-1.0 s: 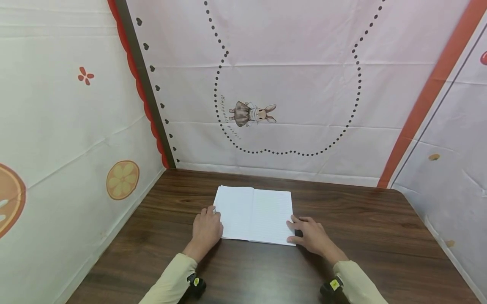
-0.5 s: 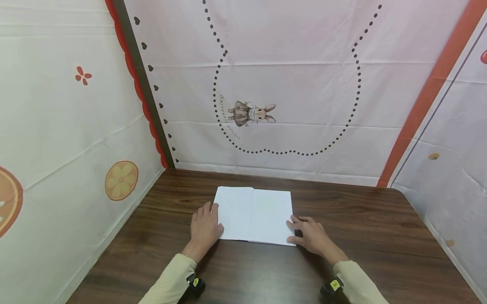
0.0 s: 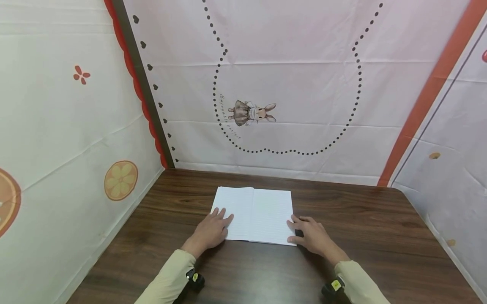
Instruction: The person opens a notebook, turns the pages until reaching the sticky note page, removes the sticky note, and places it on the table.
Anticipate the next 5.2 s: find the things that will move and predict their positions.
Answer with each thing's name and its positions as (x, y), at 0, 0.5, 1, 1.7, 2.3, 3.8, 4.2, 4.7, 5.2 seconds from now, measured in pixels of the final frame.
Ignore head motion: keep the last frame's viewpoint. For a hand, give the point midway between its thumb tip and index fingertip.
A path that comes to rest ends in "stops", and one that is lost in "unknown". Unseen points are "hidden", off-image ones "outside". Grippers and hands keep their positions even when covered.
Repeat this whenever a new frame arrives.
left hand: (228, 223) (226, 227) (224, 227) (225, 226) (233, 214) (279, 233) (272, 218) (257, 206) (234, 204)

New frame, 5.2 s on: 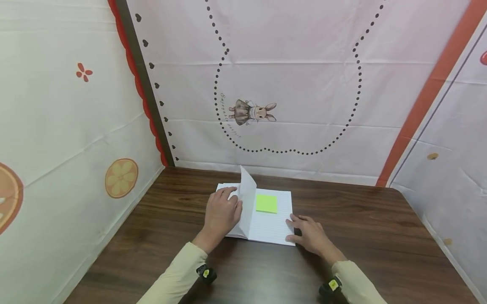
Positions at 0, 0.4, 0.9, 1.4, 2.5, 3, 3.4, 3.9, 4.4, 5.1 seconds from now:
yellow-green sticky note: (266, 203) (266, 203) (266, 203) (266, 203) (266, 203) (266, 203) (266, 203) (263, 202) (264, 196) (304, 201)
left hand: (235, 202) (219, 207) (212, 218) (211, 219) (219, 226) stops
right hand: (284, 231) (285, 232) (284, 231) (284, 233) (285, 233) (286, 231) (267, 211) (263, 207) (267, 200) (307, 206)

